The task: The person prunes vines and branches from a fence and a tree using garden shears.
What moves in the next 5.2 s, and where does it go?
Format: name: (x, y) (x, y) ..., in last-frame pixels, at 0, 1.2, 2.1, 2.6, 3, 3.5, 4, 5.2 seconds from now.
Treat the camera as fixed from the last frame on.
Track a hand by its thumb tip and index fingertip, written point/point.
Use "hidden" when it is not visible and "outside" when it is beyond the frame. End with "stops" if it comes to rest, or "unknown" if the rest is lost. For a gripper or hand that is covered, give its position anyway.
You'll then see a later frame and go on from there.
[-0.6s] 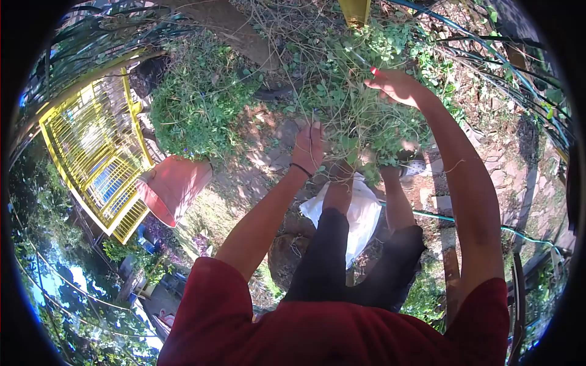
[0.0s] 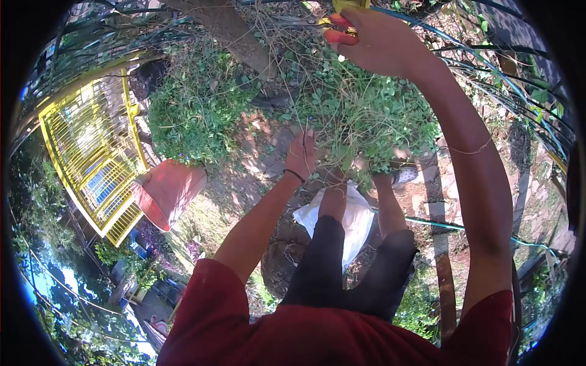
red-handled garden shears: (335, 33) (324, 11) outside (362, 51) (402, 60) outside outside (383, 104)
tangled bunch of leafy vines: (353, 124) (355, 121) (354, 113) (352, 106) (345, 106) (338, 91) (331, 98) (327, 111)
left hand: (310, 131)/(313, 141) (317, 152)/(315, 157) (269, 111)/(281, 113) outside outside outside outside/(257, 13) (187, 184)/(183, 179)
right hand: (334, 44)/(347, 23) (328, 24)/(335, 11) outside (380, 54)/(382, 44) (392, 76)/(405, 83) (296, 1)/(326, 6) (291, 1)/(316, 8) (385, 124)/(398, 122)

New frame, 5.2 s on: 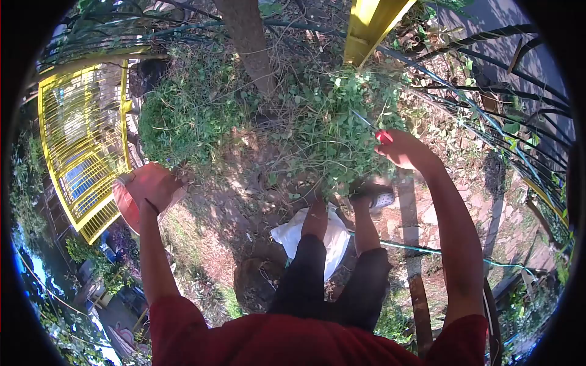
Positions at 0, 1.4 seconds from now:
red-handled garden shears: (376, 133) (389, 123)
left hand: (188, 185)/(182, 180) (332, 51)/(331, 55)
right hand: (377, 150)/(387, 149) (387, 137)/(396, 137)

